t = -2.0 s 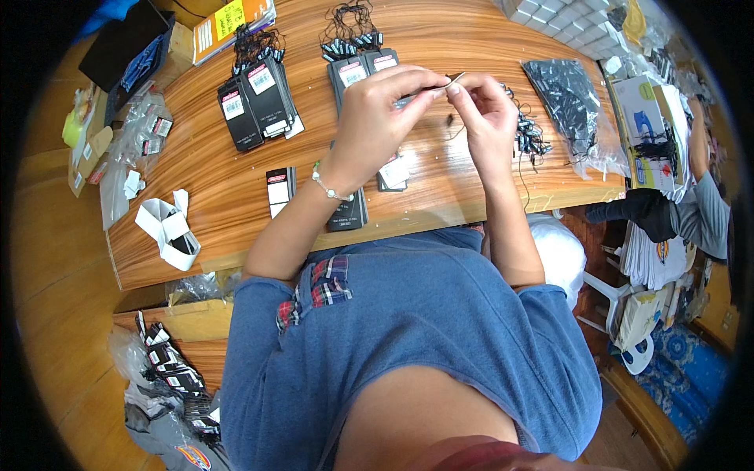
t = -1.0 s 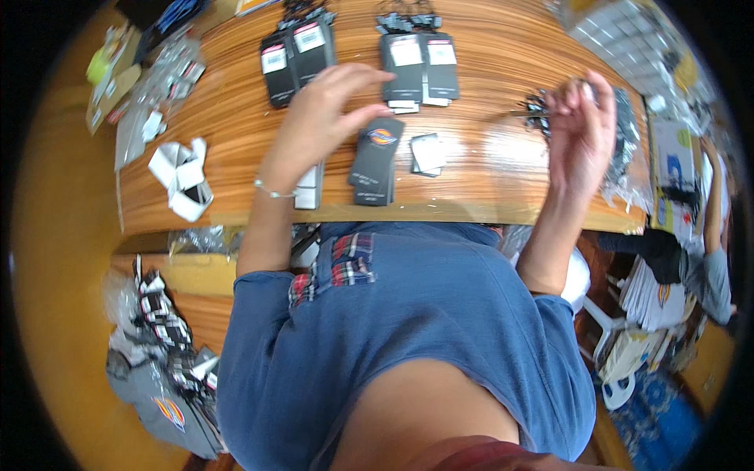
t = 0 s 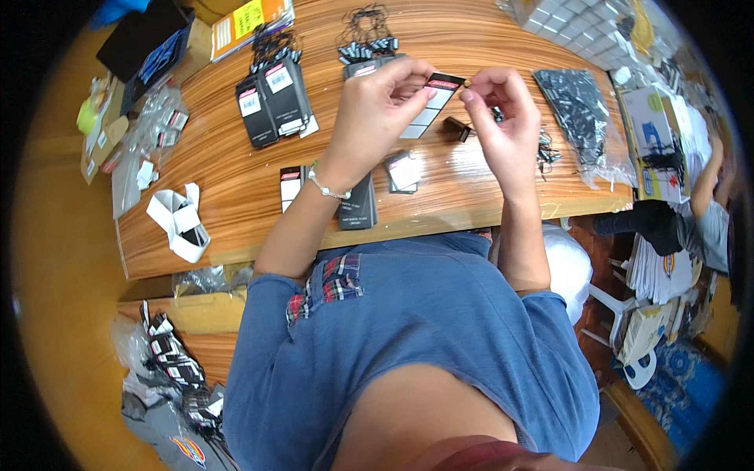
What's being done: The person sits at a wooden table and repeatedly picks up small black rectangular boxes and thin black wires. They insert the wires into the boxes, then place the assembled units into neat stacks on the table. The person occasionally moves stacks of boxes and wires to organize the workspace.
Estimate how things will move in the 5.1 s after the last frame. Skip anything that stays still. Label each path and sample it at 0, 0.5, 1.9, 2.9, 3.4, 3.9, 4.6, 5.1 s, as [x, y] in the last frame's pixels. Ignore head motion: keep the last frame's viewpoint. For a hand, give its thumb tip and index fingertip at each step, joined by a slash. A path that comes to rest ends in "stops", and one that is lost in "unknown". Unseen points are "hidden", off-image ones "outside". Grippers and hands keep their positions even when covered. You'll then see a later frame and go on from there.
black hang tag with barcode label: [456, 128] [460, 136] [493, 132] [457, 114] [459, 124] [443, 147] [461, 115] [417, 102]
black string with plastic seal: [468, 127] [478, 133] [471, 110] [466, 81] [467, 88] [462, 112] [502, 51] [452, 33]
narrow black and white tag: [429, 105] [449, 99] [495, 129] [462, 111] [469, 131] [446, 162] [446, 149] [415, 138]
left hand: [429, 93]/[426, 74] [445, 99]/[451, 81] [452, 97]/[455, 93] [453, 79]/[454, 73] [457, 81]/[456, 79] [457, 103]/[457, 108] [468, 101]/[466, 67] [425, 81]/[428, 60]
right hand: [468, 95]/[475, 82] [474, 97]/[484, 81] [567, 69]/[563, 70] [487, 86]/[479, 70] [479, 92]/[486, 80] [467, 111]/[474, 98] [505, 59]/[496, 52] outside

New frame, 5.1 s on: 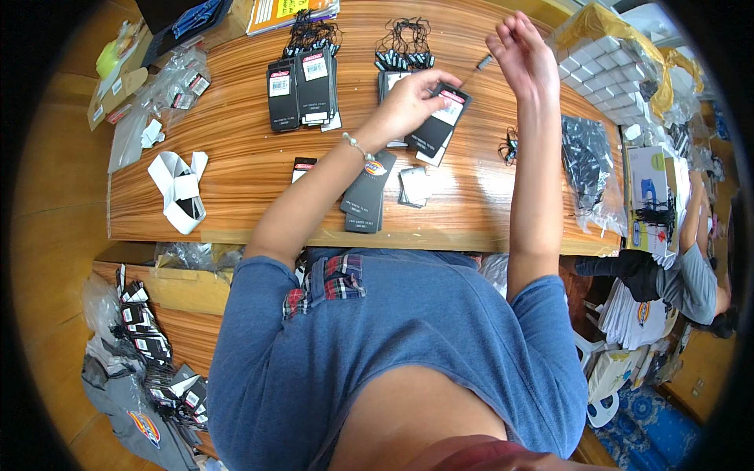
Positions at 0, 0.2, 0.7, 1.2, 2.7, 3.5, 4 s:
black hang tag with barcode label: [437, 120] [428, 102] stops
black string with plastic seal: [484, 62] [453, 40] [423, 45] [420, 58] hidden hidden hidden
narrow black and white tag: [432, 154] [421, 135] hidden hidden hidden hidden hidden
black hang tag with barcode label: [368, 185] [368, 185] [368, 185] [363, 179] [446, 187] [465, 206] [473, 208]
left hand: [450, 102]/[456, 83] [436, 85]/[435, 69] [425, 90]/[417, 64] [362, 175]/[358, 142] [421, 165]/[423, 145] [449, 188]/[454, 173] [462, 193]/[467, 184]
right hand: [519, 21]/[515, 15] outside [420, 1]/outside [423, 8]/[424, 2] [525, 210]/[530, 208] [533, 200]/[537, 204] [546, 190]/[550, 183]

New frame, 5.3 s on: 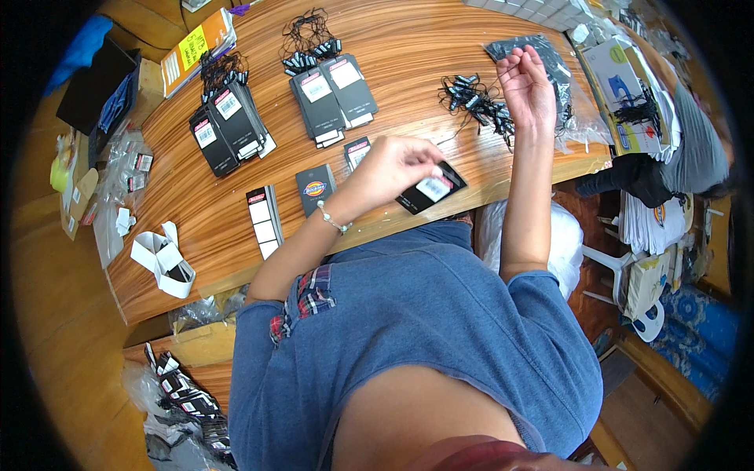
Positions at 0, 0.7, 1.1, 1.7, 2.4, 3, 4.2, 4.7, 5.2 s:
black hang tag with barcode label: [431, 188] [396, 96] [391, 101] [403, 78] [408, 88] [439, 99] [435, 113] [430, 122] [407, 121]
black string with plastic seal: [500, 88] [428, 100] [416, 126] [400, 115] [423, 76] [463, 85] [428, 80] [436, 111] [416, 119]
narrow black and white tag: [263, 221] [263, 221] [263, 221] [263, 221] [263, 221] [263, 229] [401, 66] [404, 63] [415, 63]
left hand: [435, 168]/[438, 160] [389, 78]/[380, 69] [390, 84]/[382, 77] [393, 91]/[390, 82] [395, 97]/[399, 85] [268, 215]/[254, 181] [402, 77]/[402, 58] [400, 79]/[403, 62] [401, 80]/[415, 64]
right hand: [527, 57]/[526, 48] [415, 81]/[420, 80] [407, 83]/[414, 81] [408, 77]/[408, 71] [476, 40]/[468, 36] [498, 46]/[493, 26] [422, 67]/[437, 48] [421, 64]/[432, 48] [431, 64]/[429, 46]

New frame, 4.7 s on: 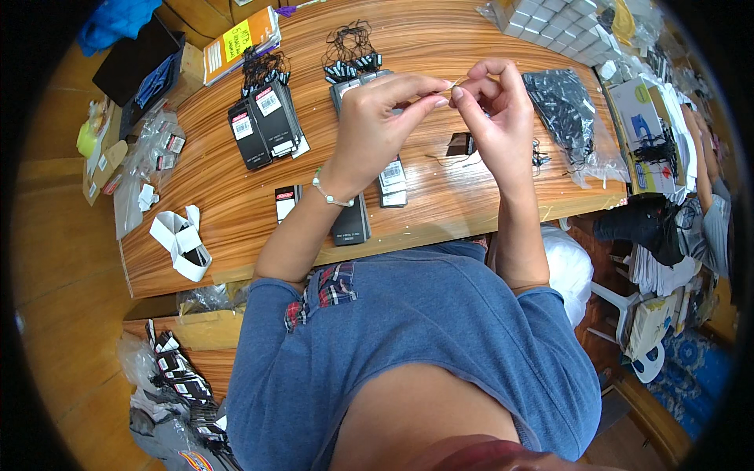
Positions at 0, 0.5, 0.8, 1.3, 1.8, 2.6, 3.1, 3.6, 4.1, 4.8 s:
black hang tag with barcode label: [461, 145] [441, 142] [431, 141] [409, 130] [437, 99] [454, 139] [435, 121] [447, 139] [429, 140] [433, 134]
black string with plastic seal: [468, 135] [448, 140] [458, 110] [455, 91] [459, 89] [466, 106] [437, 75] [444, 84] [442, 108] [472, 60]
narrow black and white tag: [445, 88] [454, 90] [396, 58] [411, 117] [432, 102] [453, 141] [434, 138] [448, 125] [423, 147] [427, 138]
left hand: [438, 101]/[443, 86] [439, 102]/[454, 90] [432, 108]/[451, 101] [424, 111]/[426, 100] [464, 142]/[440, 132] [452, 111]/[459, 97] [422, 84]/[426, 73] [430, 95]/[428, 78] [427, 107]/[432, 97] [443, 111]/[438, 86]
right hand: [458, 90]/[469, 76] [468, 91]/[467, 74] [471, 82]/[460, 81] [532, 60]/[525, 56] [542, 62]/[534, 58] [553, 69]/[543, 59] [484, 83]/[485, 65] [470, 88]/[480, 78] [453, 109]/[461, 96] [473, 71]/[463, 71]

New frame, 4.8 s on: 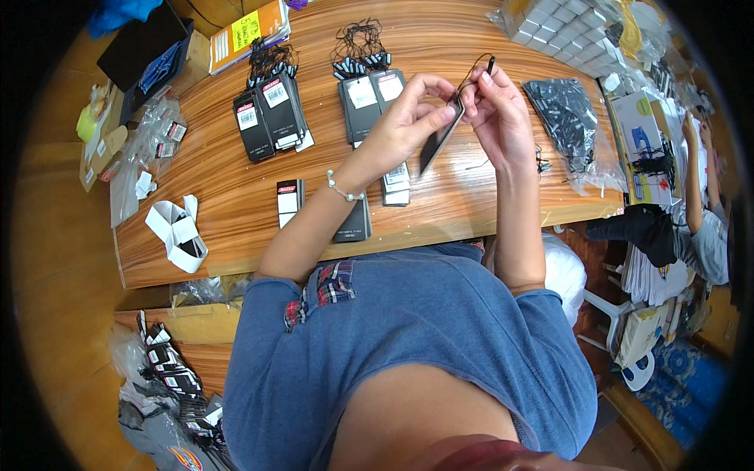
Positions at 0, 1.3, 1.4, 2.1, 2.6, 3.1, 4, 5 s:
black hang tag with barcode label: [439, 135] [395, 100] stops
black string with plastic seal: [488, 65] [379, 59] [379, 59] [379, 59] [379, 59] [379, 59] hidden hidden
black hang tag with barcode label: [352, 218] [352, 218] [352, 218] [352, 218] [352, 218] [352, 218] [352, 218] [372, 197]
left hand: [453, 113]/[449, 88] [168, 95]/[147, 94] [162, 97]/[142, 96] [150, 66]/[141, 50] [107, 61]/[107, 46] unknown
right hand: [485, 76]/[475, 75] [400, 14]/[401, 12] [407, 17]/[409, 13] [426, 29]/[426, 25] [428, 32]/[426, 28] [426, 31]/[425, 28] [412, 113]/[409, 106] [382, 179]/[390, 165]

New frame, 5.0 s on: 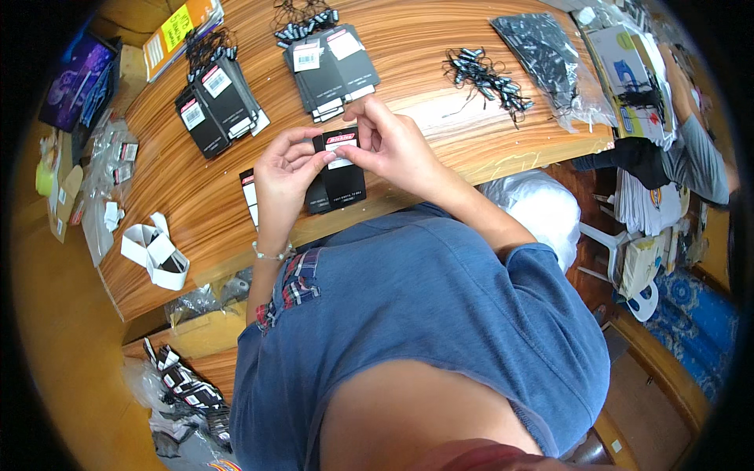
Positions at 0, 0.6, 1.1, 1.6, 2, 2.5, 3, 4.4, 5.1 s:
black hang tag with barcode label: [343, 166] [360, 148] [406, 131] [444, 112] [438, 116] [383, 70] [398, 79] [393, 64] [397, 67]
black string with plastic seal: hidden [490, 92] [504, 89] [453, 69] [484, 50] [431, 87] [433, 64] [445, 82] [423, 81]
left hand: [326, 153]/[318, 130] [343, 137]/[337, 115] [410, 123]/[416, 110] [445, 107]/[449, 100] [435, 101]/[441, 91] [372, 54]/[365, 38] [398, 68]/[391, 46] [388, 38]/[389, 18] [395, 46]/[389, 31]
right hand: [349, 146]/[355, 128] [492, 96]/[498, 94] [505, 73]/[512, 77] [471, 47]/[468, 41] [511, 19]/[505, 9] [464, 41]/[463, 30] [417, 60]/[425, 47] [430, 43]/[440, 26] [421, 45]/[432, 23]

